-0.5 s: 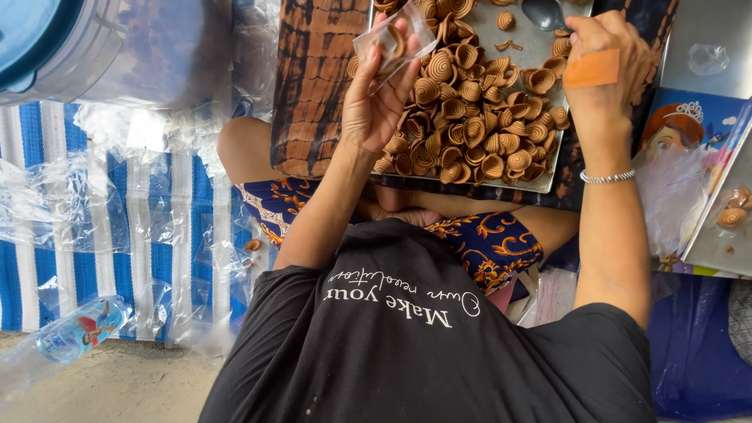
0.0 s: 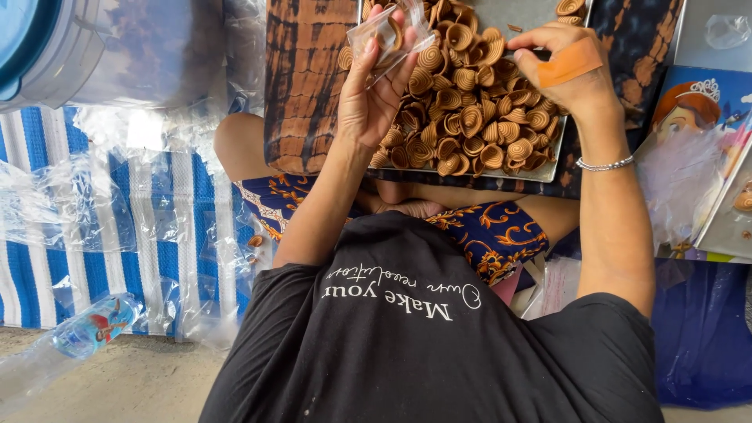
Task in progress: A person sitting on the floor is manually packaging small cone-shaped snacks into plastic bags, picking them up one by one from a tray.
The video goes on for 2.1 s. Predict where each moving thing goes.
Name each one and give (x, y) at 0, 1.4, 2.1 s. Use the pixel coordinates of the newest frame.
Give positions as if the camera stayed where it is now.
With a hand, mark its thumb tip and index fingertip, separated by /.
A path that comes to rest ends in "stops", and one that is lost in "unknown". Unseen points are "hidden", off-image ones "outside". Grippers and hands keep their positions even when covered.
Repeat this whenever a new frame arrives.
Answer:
black spoon: (505, 48) (535, 41) (512, 57)
small clear bag with snacks: (390, 41) (414, 51) (427, 55)
left hand: (373, 46)/(378, 11) (410, 57)/(411, 19) (416, 62)/(416, 23)
right hand: (522, 49)/(513, 44) (562, 56)/(550, 43) (517, 42)/(518, 40)

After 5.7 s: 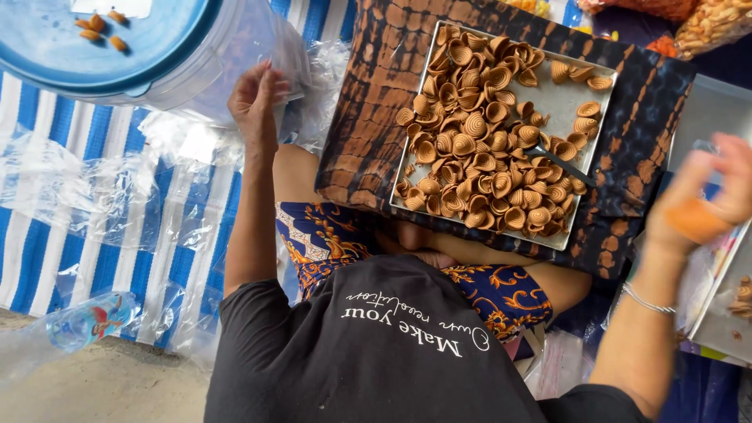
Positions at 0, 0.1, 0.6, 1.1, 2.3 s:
empty clear plastic bag: (288, 65) (297, 68) (420, 110) (407, 112) (385, 112)
left hand: (273, 75)/(274, 67) (287, 77)/(286, 70) (413, 124)/(403, 110) (378, 103)/(379, 96) (310, 130)/(309, 119)
right hand: (676, 142)/(677, 132) (599, 129)/(602, 117) (434, 122)/(442, 98) (444, 146)/(443, 103) (408, 129)/(415, 106)

